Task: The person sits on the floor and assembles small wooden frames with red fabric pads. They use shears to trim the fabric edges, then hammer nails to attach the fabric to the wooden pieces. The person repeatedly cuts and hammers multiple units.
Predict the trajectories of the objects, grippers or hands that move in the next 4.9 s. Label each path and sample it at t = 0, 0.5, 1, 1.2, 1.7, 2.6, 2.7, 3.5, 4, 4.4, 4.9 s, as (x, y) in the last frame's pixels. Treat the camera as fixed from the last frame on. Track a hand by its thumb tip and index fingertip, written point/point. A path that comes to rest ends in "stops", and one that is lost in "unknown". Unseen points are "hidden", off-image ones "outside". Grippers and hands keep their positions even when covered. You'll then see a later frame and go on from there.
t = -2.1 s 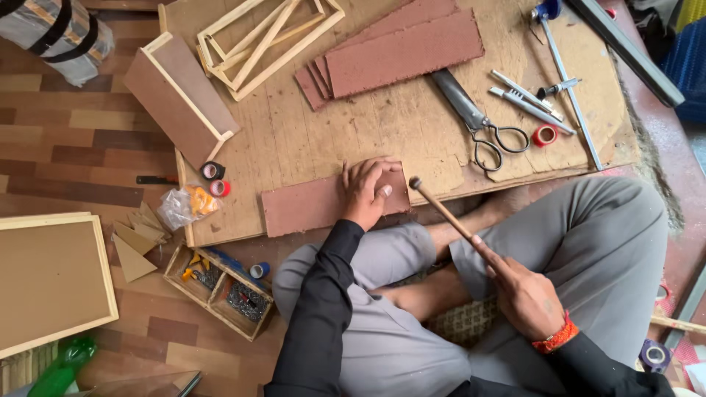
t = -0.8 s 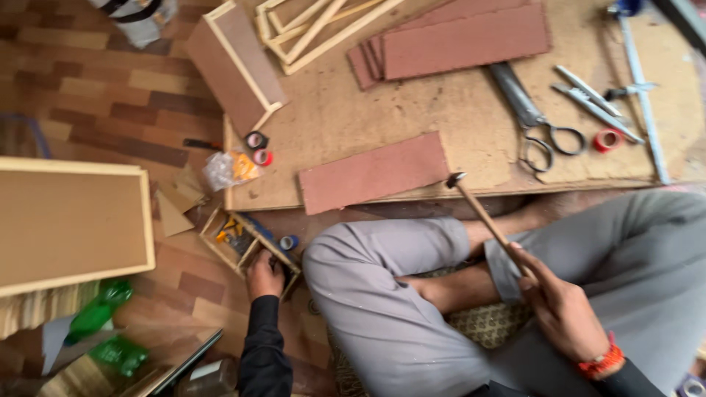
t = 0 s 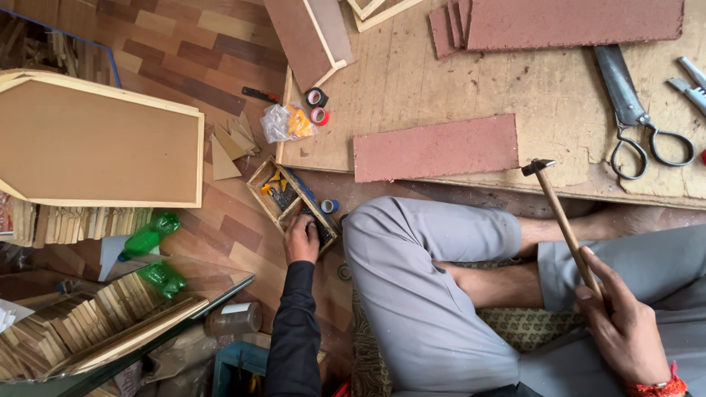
wooden-handled hammer: (566, 228) (591, 246) (576, 250) (590, 234) (608, 196) (600, 199) (617, 212) (593, 219) (586, 201) (581, 199) (613, 237)
red panel on wooden frame: (436, 148) (436, 148) (436, 148) (436, 148) (436, 172) (436, 168) (435, 168) (439, 166) (301, 26) (311, 38) (311, 38)
U-shaped wooden frame: (392, 13) (392, 13) (392, 13) (392, 13) (392, 13) (392, 13) (392, 13) (392, 13) (392, 13) (443, 6) (492, 8)
left hand: (312, 226)/(313, 222) (317, 227)/(317, 224) (304, 207)/(304, 198) (383, 175)/(385, 167) (504, 156)/(499, 151) (487, 154)/(492, 134) (488, 154)/(493, 135) (414, 203)/(423, 147) (335, 61)/(299, 48) (381, 38)/(373, 9) (413, 80)/(426, 71)
right hand: (585, 299)/(591, 255) (572, 302)/(590, 260) (565, 305)/(581, 266) (579, 299)/(593, 257) (589, 271)/(591, 230) (586, 268)/(586, 230) (593, 268)/(596, 239) (592, 281)/(598, 245) (589, 253)/(604, 223) (577, 260)/(587, 231) (621, 242)/(634, 215)

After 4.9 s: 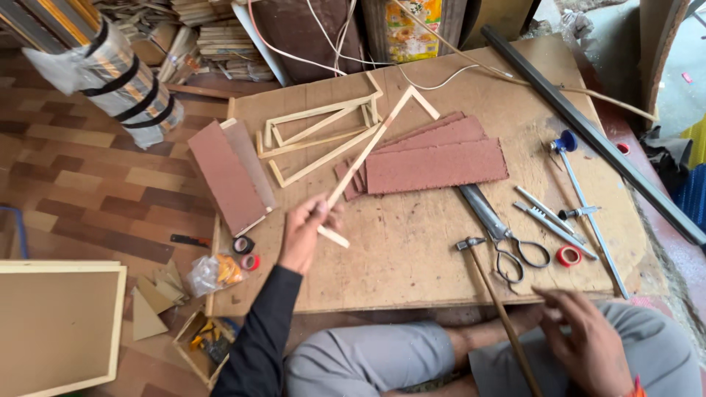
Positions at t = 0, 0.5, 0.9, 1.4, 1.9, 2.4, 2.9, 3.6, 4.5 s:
large metal shears: (498, 230) (498, 230) (498, 230) (498, 230) (498, 230) (499, 235) (553, 273) (472, 354) (471, 358)
red rectangular panel: (436, 167) (436, 167) (436, 167) (436, 166) (423, 278) (384, 253) (288, 231) (317, 237) (351, 260)
U-shaped wooden frame: (367, 151) (363, 229) (367, 280) (373, 278) (381, 299) stops
left hand: (324, 203)/(335, 194) (326, 272)/(343, 259) (319, 283)/(326, 273) (339, 286)/(338, 275) (407, 276)/(400, 258) (367, 293)/(375, 262) (273, 252)/(278, 256) (282, 226)/(317, 227) (307, 247)/(346, 250)
right hand: (539, 319)/(539, 291) (512, 292)/(513, 265) (512, 273)/(514, 241) (497, 166)/(520, 145) (490, 318)/(481, 296) (518, 264)/(515, 223) (526, 311)/(524, 267) (472, 383)/(499, 351) (456, 384)/(482, 358)

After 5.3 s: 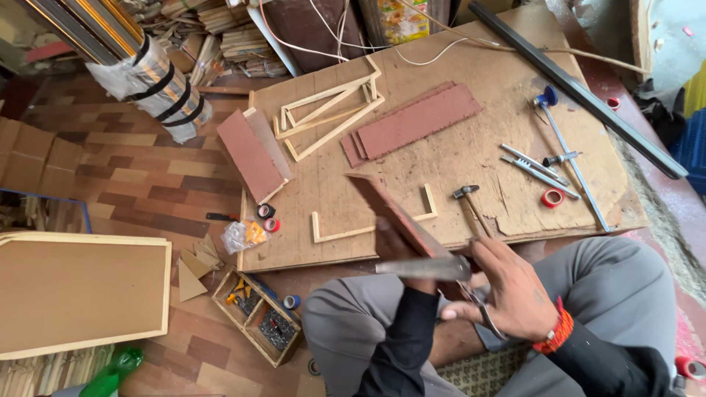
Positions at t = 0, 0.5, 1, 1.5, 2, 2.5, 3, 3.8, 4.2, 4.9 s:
large metal shears: (455, 269) (454, 272) (482, 250) (523, 237) (540, 230) (568, 213) (560, 223) (534, 227) (528, 231) (537, 231)
red rectangular panel: (406, 232) (415, 244) (451, 262) (474, 292) (489, 295) (435, 270) (440, 288) (433, 304) stops
left hand: (376, 223)/(398, 214) (398, 239)/(409, 234) (421, 236)/(429, 254) (448, 259)/(446, 278) (463, 266)/(456, 282) (421, 248)/(407, 260) (429, 259)/(405, 281) (425, 269)/(408, 282) (424, 272)/(400, 291) (421, 268)/(392, 293)
right hand: (446, 312)/(467, 258) (438, 304)/(465, 270) (469, 290)/(474, 277) (513, 285)/(497, 263) (532, 269)/(509, 244) (546, 243)/(590, 210) (549, 249)/(596, 219) (533, 257)/(558, 210) (528, 265)/(557, 230) (538, 255)/(567, 230)

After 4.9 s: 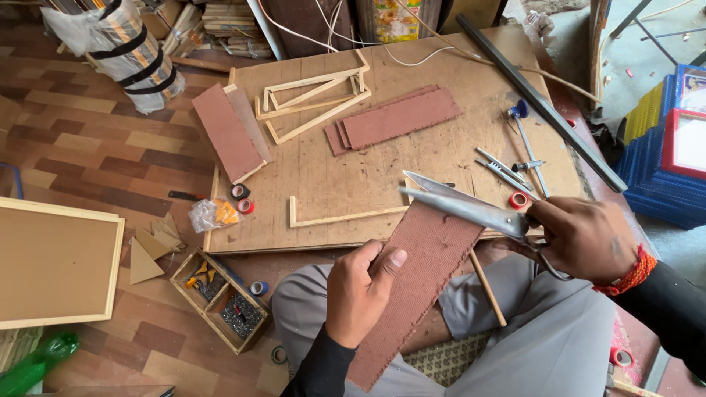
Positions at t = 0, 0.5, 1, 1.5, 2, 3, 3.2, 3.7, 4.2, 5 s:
large metal shears: (507, 223) (522, 209) (425, 253) (438, 281) (433, 284) (433, 285) (428, 283) (432, 277) (432, 275) (421, 257)
red rectangular panel: (410, 289) (422, 232) (362, 211) (309, 200) (322, 205) (355, 208) (348, 213) (362, 219) (368, 226) (383, 235)
left hand: (404, 249)/(372, 274) (395, 237)/(400, 230) (355, 218)/(358, 208) (308, 216)/(324, 191) (322, 218)/(335, 196) (342, 212)/(343, 195) (329, 191)/(322, 171) (335, 199)/(337, 189) (342, 214)/(344, 199) (370, 240)/(361, 215)
right hand: (507, 246)/(533, 224) (525, 223)/(494, 218) (414, 280)/(423, 240) (432, 321)/(447, 272) (427, 323)/(444, 282) (427, 322)/(447, 291) (422, 319)/(440, 278) (425, 317)/(440, 278) (421, 310)/(430, 271) (413, 305)/(430, 256)

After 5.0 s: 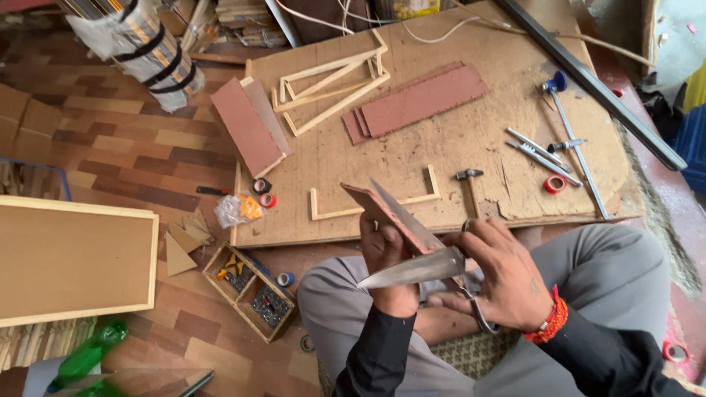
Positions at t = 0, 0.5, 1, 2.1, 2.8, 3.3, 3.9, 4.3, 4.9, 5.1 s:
large metal shears: (447, 262) (446, 256) (447, 254) (516, 210) (483, 170) stops
red rectangular panel: (406, 229) (412, 234) (417, 234) (379, 258) (395, 190) (444, 183) (377, 192) (376, 184) stops
left hand: (392, 236)/(382, 208) (401, 234)/(392, 217) (446, 248)/(422, 227) (347, 215)/(355, 229) (320, 212)/(323, 210) (383, 251)/(373, 240) (323, 226)/(317, 209) (327, 221)/(318, 206) (330, 214)/(320, 200) (302, 243)/(289, 222)
right hand: (440, 302)/(457, 249) (435, 300)/(454, 246) (437, 296)/(454, 242) (504, 225)/(528, 219) (484, 198)/(484, 184) (513, 205)/(526, 181) (439, 208)/(437, 194) (439, 193)/(436, 189) (434, 192)/(438, 188) (434, 189)/(437, 187)

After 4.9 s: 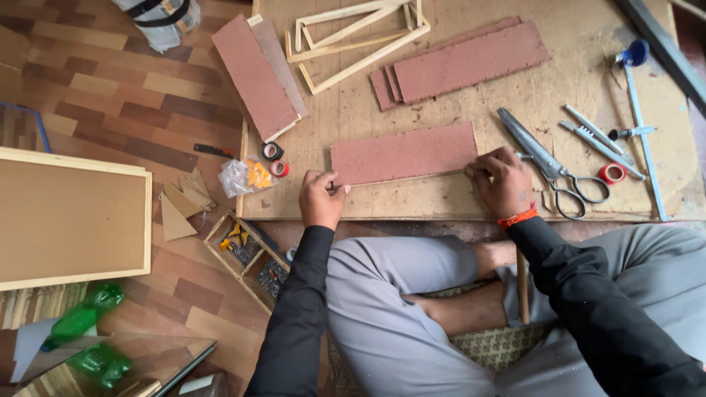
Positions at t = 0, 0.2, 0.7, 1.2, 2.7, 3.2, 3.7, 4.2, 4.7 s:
wooden-handled hammer: (521, 259) (521, 259) (531, 240) (536, 227) (532, 212) (528, 217) (521, 227) (458, 220) (401, 212)
left hand: (348, 186)/(337, 169) (315, 215)/(302, 192) (281, 271)/(278, 262) (277, 269)/(273, 266) (459, 174)/(455, 170) (443, 173)/(448, 155) (446, 172)/(452, 153) (258, 263)/(258, 263) (284, 283)/(282, 273)
right hand: (468, 171)/(474, 166) (470, 168)/(473, 166) (501, 216)/(504, 199) (519, 279)/(530, 237) (544, 273)/(543, 236) (539, 281)/(536, 243) (537, 282)/(536, 246) (481, 266)/(473, 229) (434, 250)/(421, 215)

